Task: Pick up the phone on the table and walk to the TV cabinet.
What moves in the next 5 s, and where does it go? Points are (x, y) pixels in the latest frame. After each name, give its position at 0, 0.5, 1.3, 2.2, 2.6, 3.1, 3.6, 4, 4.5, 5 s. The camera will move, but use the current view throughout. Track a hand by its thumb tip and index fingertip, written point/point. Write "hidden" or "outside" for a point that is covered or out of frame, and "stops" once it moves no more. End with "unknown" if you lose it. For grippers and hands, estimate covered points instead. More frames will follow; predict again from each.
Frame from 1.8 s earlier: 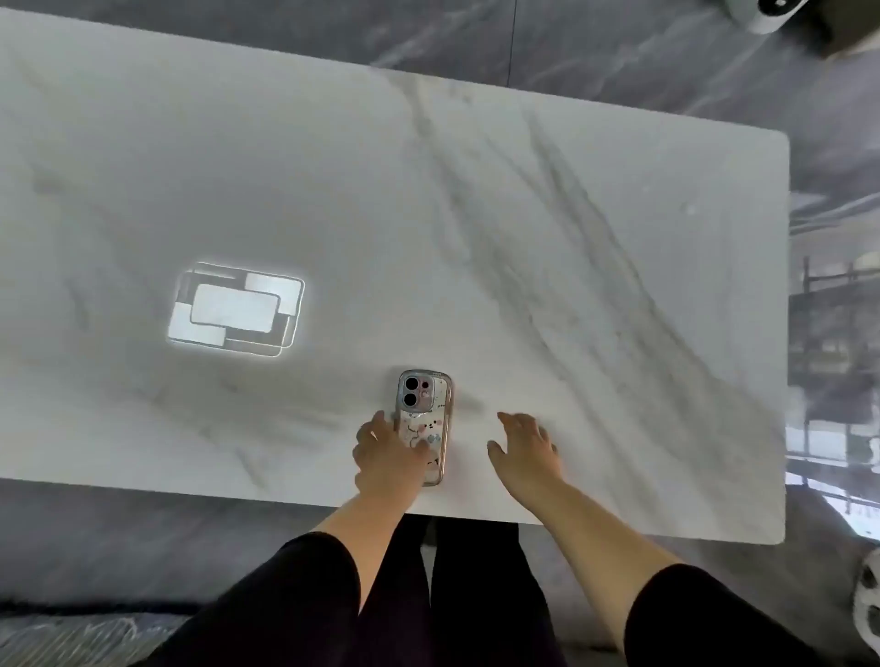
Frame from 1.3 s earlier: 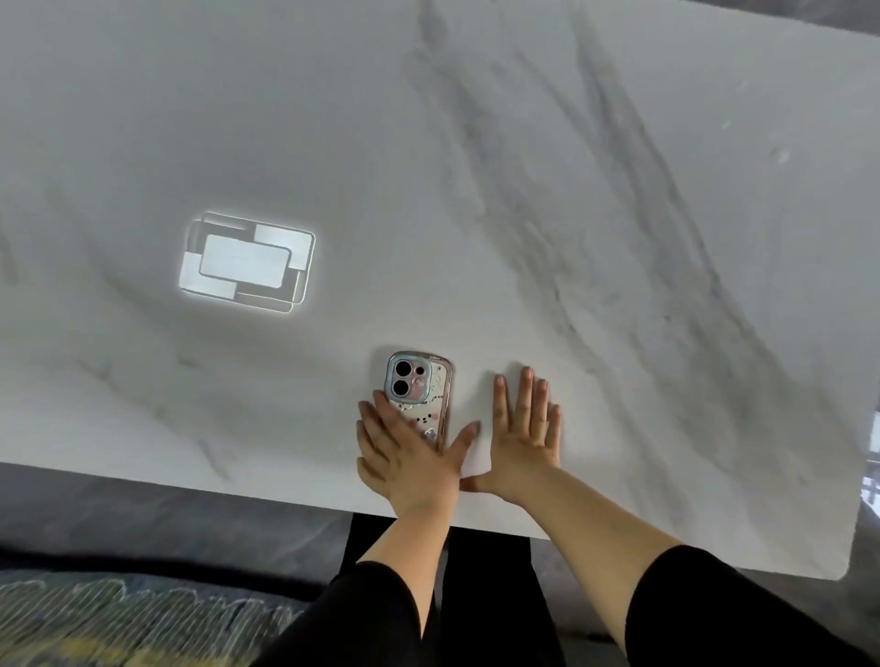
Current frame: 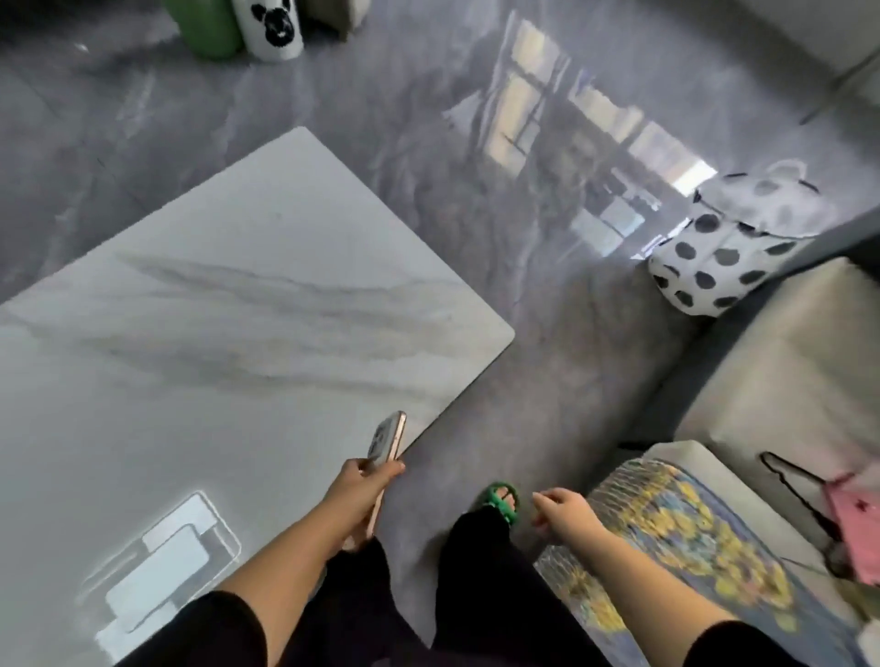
phone in a cartoon-patterned case: (380, 472) (541, 392) (582, 202) (420, 94) outside outside outside outside outside outside
left hand: (399, 463)/(382, 469) (582, 384)/(543, 384) (611, 175)/(581, 196) (426, 70)/(425, 96) outside/(322, 6) outside outside outside outside outside
right hand: (535, 505)/(532, 521) (672, 446)/(668, 456) (723, 225)/(722, 232) (472, 8)/(474, 18) outside outside outside outside outside outside

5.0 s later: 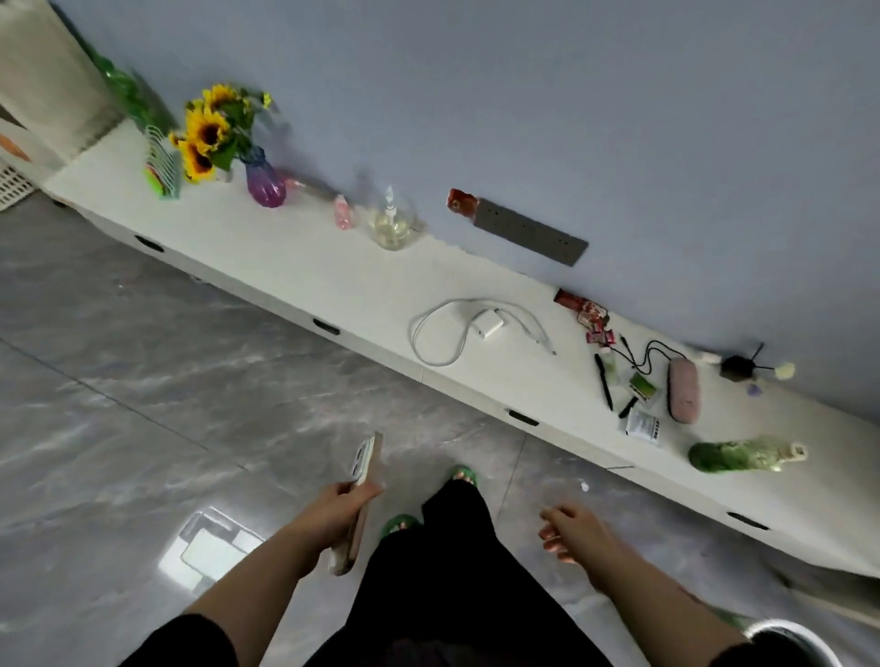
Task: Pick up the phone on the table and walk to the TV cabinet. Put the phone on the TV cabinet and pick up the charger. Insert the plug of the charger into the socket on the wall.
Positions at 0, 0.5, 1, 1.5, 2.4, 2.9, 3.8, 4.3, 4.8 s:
phone in a cartoon-patterned case: (357, 502) (365, 356) (385, 285) (423, 292) (442, 289) (427, 284) stops
white charger plug: (488, 323) (488, 323) (488, 323) (488, 323) (488, 323) (492, 322) (503, 284) (524, 245) (522, 240)
left hand: (380, 481)/(376, 498) (388, 340)/(382, 355) (406, 278)/(392, 279) (438, 292)/(417, 282) (462, 295)/(435, 269) (498, 325)/(480, 313) (520, 276)/(513, 289) (535, 241)/(530, 255) (531, 233)/(525, 250)
right hand: (546, 516)/(542, 527) (512, 367)/(507, 375) (473, 322)/(468, 331) (481, 339)/(511, 332) (480, 340)/(527, 334) (476, 345)/(516, 324) (488, 349)/(515, 325) stops

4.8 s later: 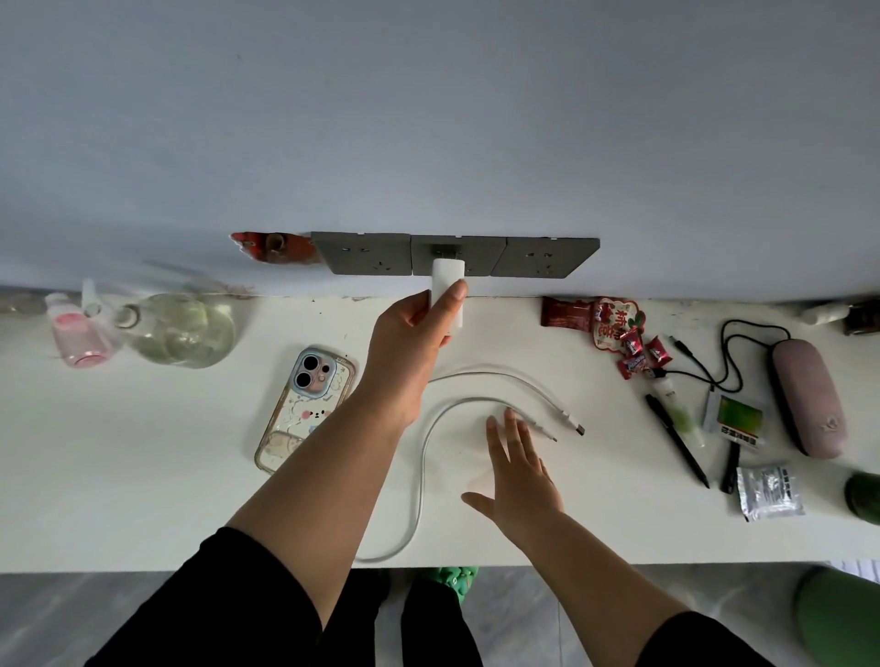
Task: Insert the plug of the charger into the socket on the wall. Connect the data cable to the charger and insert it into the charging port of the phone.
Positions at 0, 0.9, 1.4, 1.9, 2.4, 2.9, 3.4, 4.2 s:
white data cable: (370, 560) (370, 560) (370, 560) (370, 560) (370, 560) (370, 560) (377, 395) (395, 567)
left hand: (464, 282)/(463, 313) (451, 289)/(447, 292) (450, 273)/(444, 285) (457, 307)/(462, 309) (458, 304)/(463, 306) (564, 422)/(550, 380) (567, 408)/(553, 399) (462, 357)/(483, 361)

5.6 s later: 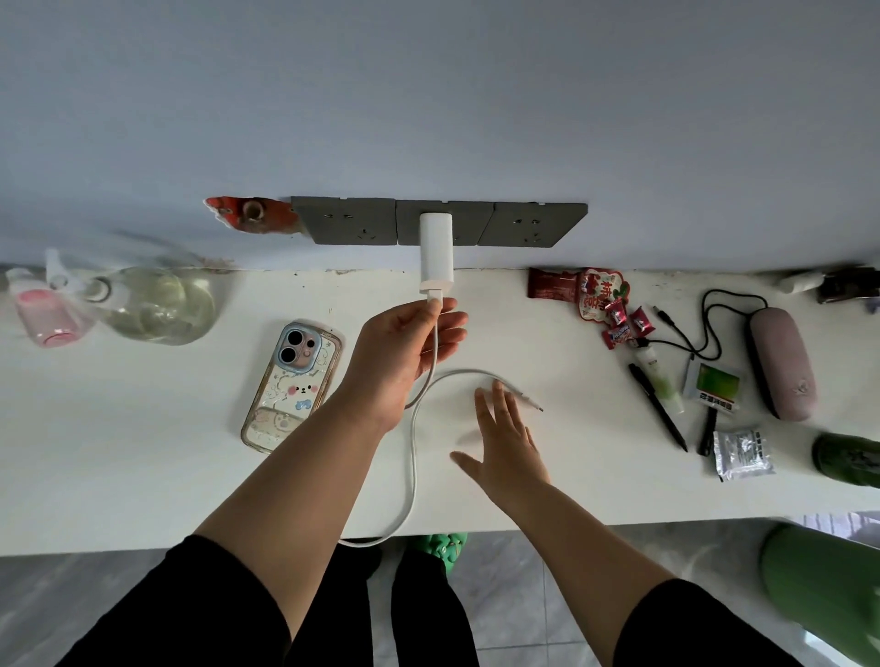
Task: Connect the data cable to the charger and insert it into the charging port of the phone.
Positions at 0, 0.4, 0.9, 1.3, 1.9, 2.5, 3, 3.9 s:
phone in a cartoon-patterned case: (291, 385) (291, 385) (298, 378) (293, 378) (305, 399) (116, 506) outside (20, 605)
white data cable: (369, 543) (359, 544) (345, 557) (348, 564) (325, 578) (463, 656) outside outside
left hand: (434, 300)/(454, 304) (387, 344)/(399, 350) (333, 391)/(270, 341) (331, 384)/(269, 335) (331, 400)/(285, 356) (7, 477)/(149, 339) outside outside/(60, 316)
right hand: (456, 447)/(479, 387) (503, 367)/(481, 392) (487, 387)/(488, 393) (477, 393)/(482, 404) (476, 415)/(459, 408) outside unknown

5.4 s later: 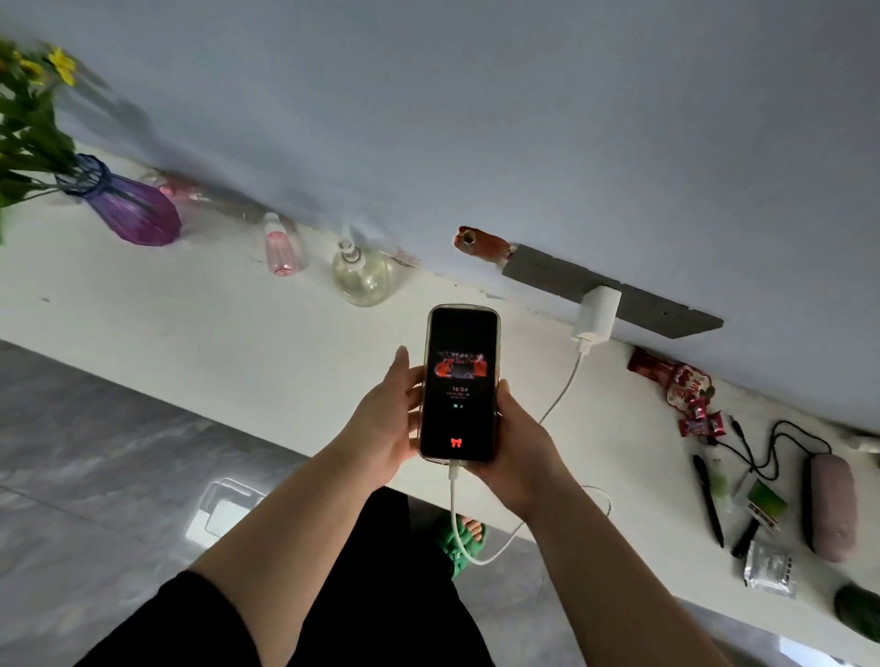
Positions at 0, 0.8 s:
phone in a cartoon-patterned case: (461, 384) (424, 355)
white data cable: (520, 528) (478, 485)
left hand: (403, 349)/(448, 370) (393, 336)/(424, 341)
right hand: (504, 385)/(456, 379) (452, 361)/(442, 379)

